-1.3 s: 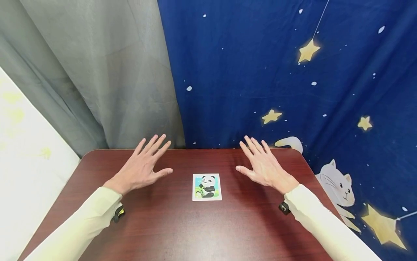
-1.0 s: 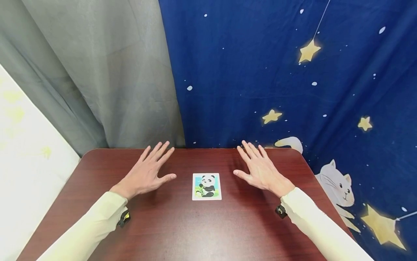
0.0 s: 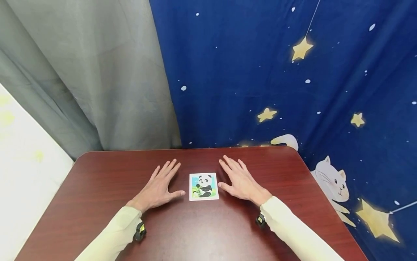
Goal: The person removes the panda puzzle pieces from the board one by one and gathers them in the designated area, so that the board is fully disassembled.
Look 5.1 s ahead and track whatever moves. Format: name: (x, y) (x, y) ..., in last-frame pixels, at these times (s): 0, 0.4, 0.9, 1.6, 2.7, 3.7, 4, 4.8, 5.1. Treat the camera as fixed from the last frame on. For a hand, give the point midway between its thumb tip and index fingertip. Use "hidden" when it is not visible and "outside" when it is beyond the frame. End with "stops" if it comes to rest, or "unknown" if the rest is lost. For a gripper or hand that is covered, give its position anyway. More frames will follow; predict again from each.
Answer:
left hand: (178, 178) (181, 182) (187, 186) stops
right hand: (216, 172) (208, 174) (199, 177) (193, 181) (189, 181) (190, 181) (189, 181) stops

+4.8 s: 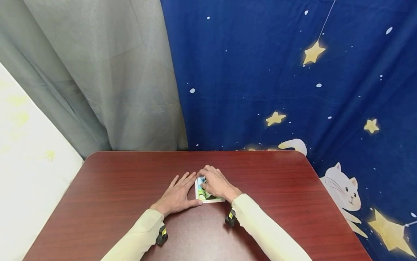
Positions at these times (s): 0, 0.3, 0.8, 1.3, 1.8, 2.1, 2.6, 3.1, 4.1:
light blue corner puzzle piece: (201, 181) (201, 181) (205, 180) (221, 178) (229, 177) (229, 177) (229, 178) (229, 178) hidden
right hand: (195, 182) (196, 180) (202, 178) (217, 177) (226, 177) (225, 176) (225, 176) (222, 175) (208, 182)

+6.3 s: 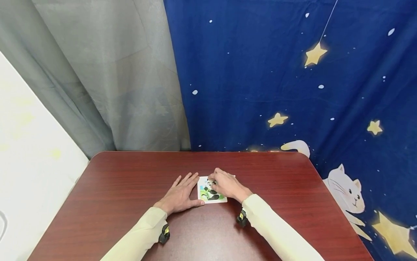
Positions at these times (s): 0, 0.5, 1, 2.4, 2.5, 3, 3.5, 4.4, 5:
white puzzle piece with panda ear: (211, 183) (211, 183) (211, 183) (211, 181) (212, 181) (219, 179) (234, 176) (242, 177) (244, 178)
right hand: (206, 184) (206, 183) (205, 182) (206, 183) (206, 182) (215, 179) (229, 177) (239, 177) (233, 176)

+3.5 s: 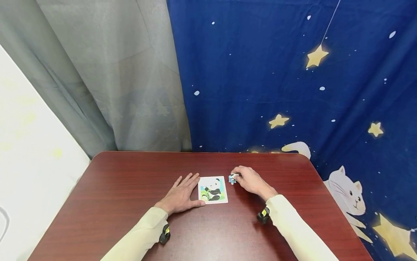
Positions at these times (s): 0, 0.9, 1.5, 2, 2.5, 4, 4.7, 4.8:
white puzzle piece with panda ear: (235, 176) (243, 178) stops
right hand: (230, 177) (240, 178) (234, 177) (221, 180) (215, 183) stops

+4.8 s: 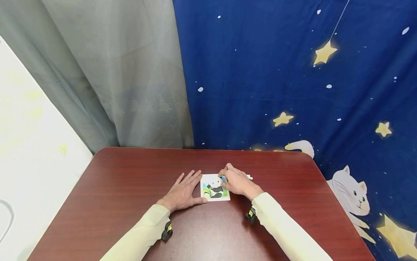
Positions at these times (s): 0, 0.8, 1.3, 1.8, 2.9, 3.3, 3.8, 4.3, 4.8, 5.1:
blue and white corner puzzle piece with panda ear: (223, 180) (223, 178) (221, 179) (224, 179) (255, 177) (260, 177) stops
right hand: (216, 182) (216, 181) (215, 182) (216, 180) (249, 176) (254, 178) (254, 177) (245, 173) (220, 180) (213, 181)

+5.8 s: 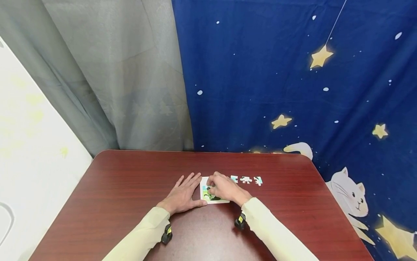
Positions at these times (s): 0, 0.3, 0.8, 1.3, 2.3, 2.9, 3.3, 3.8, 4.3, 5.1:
blue and green edge puzzle piece: (206, 189) (206, 189) (206, 190) (206, 190) (210, 186) (223, 193) (234, 196) (237, 193) (236, 193) hidden
right hand: (204, 190) (204, 191) (204, 191) (203, 191) (206, 188) (220, 198) (232, 197) (234, 192) (231, 189) (212, 189)

